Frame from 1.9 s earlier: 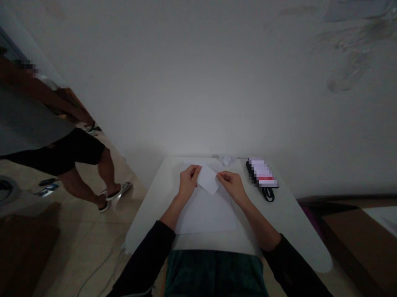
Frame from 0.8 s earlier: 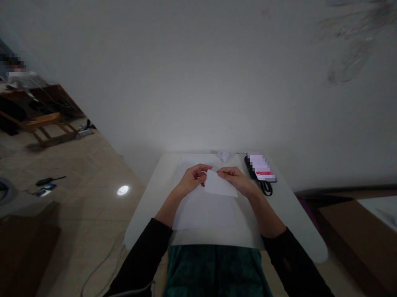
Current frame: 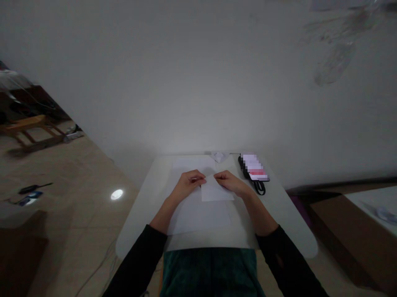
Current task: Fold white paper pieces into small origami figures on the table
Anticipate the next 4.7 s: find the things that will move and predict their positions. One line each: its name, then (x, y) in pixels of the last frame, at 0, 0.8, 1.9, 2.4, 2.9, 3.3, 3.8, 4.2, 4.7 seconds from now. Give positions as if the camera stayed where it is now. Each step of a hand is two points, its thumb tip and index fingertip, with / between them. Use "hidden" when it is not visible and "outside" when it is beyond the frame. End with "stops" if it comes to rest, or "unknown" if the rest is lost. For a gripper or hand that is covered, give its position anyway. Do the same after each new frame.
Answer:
folded white paper: (215, 189) (208, 186) (206, 189) stops
left hand: (207, 182)/(205, 182) (197, 184)/(195, 169) (201, 211)/(209, 199) (204, 215)/(209, 200) (202, 214)/(209, 200) (203, 216)/(210, 198) stops

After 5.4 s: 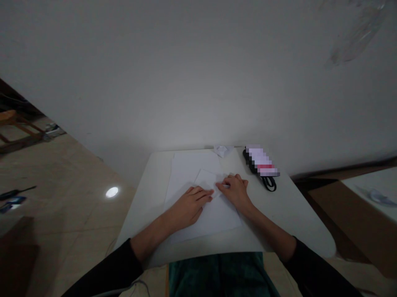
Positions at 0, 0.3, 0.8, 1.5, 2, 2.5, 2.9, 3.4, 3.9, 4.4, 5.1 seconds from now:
folded white paper: (213, 186) (213, 186) (212, 187) (215, 187) (217, 191) (221, 192) (214, 190) (213, 193) (216, 195) (216, 193) (219, 197)
left hand: (200, 207)/(214, 203) (200, 204)/(213, 204) (201, 200)/(216, 200) (214, 199)/(215, 202) (213, 199)/(215, 201) (209, 210)/(221, 203) (202, 221)/(225, 207) (213, 200)/(211, 202) (216, 202)/(206, 207) (216, 197)/(208, 198) (215, 204)/(211, 204)
right hand: (217, 183)/(222, 190) (217, 183)/(222, 190) (217, 184)/(222, 190) (222, 200)/(218, 196) (224, 209)/(214, 199) (238, 198)/(227, 188) (226, 202)/(219, 197) (229, 211)/(217, 203) (231, 210)/(219, 205) (231, 214)/(218, 206) (225, 207)/(219, 185)

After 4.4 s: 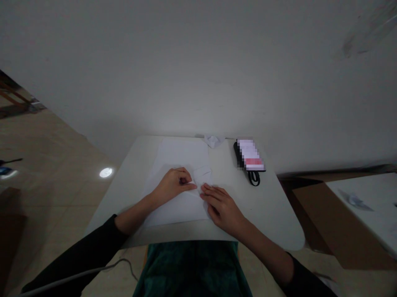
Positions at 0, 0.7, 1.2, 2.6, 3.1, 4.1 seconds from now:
folded white paper: (198, 183) (200, 188) (200, 192) stops
left hand: (197, 187)/(190, 187) (194, 194)/(191, 194) (191, 227)/(195, 203) (193, 222)/(200, 202) (194, 221)/(200, 201) (196, 225)/(202, 200)
right hand: (210, 205)/(199, 196) (205, 197)/(202, 176) (214, 212)/(208, 212) (205, 185)/(206, 190) (205, 185)/(206, 189) (208, 211)/(202, 201)

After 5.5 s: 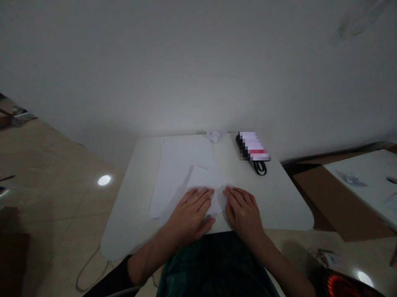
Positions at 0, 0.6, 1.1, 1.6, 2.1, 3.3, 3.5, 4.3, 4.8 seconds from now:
folded white paper: (211, 187) (206, 194) (203, 197) (203, 190) (201, 183) stops
left hand: (214, 221)/(215, 202) (185, 204)/(202, 192) (199, 206)/(200, 208) (199, 192)/(197, 199) (197, 186)/(193, 191) (196, 185)/(192, 188) stops
right hand: (230, 202)/(223, 192) (229, 203)/(220, 193) (219, 214)/(207, 207) (220, 215)/(207, 204) (219, 217)/(206, 203) (219, 219)/(206, 202) stops

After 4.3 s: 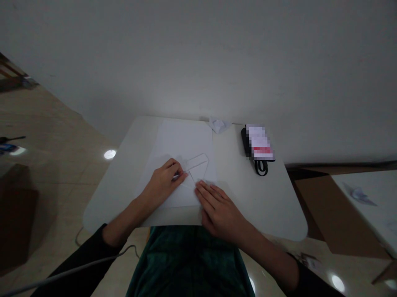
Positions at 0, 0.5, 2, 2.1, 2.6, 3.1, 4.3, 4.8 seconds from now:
folded white paper: (194, 172) (192, 173) (189, 181) (189, 181) (184, 182) (189, 176) (198, 164) (198, 167)
left hand: (186, 174)/(182, 177) (187, 174)/(181, 176) (198, 207)/(197, 189) (192, 204)/(189, 187) (181, 196)/(177, 181) (192, 213)/(192, 184) (200, 174)/(194, 154) (199, 173)/(196, 159)
right hand: (205, 212)/(194, 191) (203, 213)/(193, 191) (207, 195)/(191, 180) (208, 195)/(190, 180) (208, 195)/(191, 179) (201, 175)/(187, 172) (201, 162)/(206, 156) (210, 161)/(207, 163)

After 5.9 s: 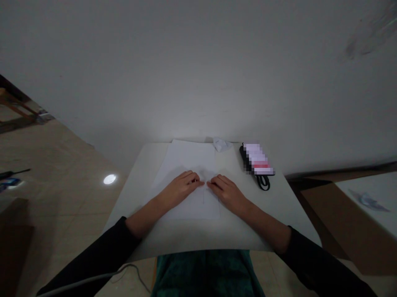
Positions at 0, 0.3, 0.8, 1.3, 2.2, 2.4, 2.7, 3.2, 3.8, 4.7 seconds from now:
folded white paper: (205, 188) (205, 191) (207, 194) (204, 197) (210, 194) (211, 196) (207, 196) (205, 191) (204, 175) (203, 183)
left hand: (200, 186)/(205, 185) (202, 203)/(204, 189) (204, 204)/(211, 192) (207, 214)/(200, 188) (212, 204)/(213, 182) (222, 215)/(219, 191) (204, 212)/(199, 188) (195, 187)/(188, 167) (189, 175)/(195, 175) (192, 182)/(194, 181)
right hand: (212, 189)/(206, 188) (213, 195)/(207, 191) (215, 199)/(206, 191) (217, 196)/(209, 188) (226, 199)/(218, 190) (226, 200)/(218, 190) (226, 199)/(219, 189) (221, 196)/(222, 191) (220, 185)/(218, 170) (214, 182)/(210, 181)

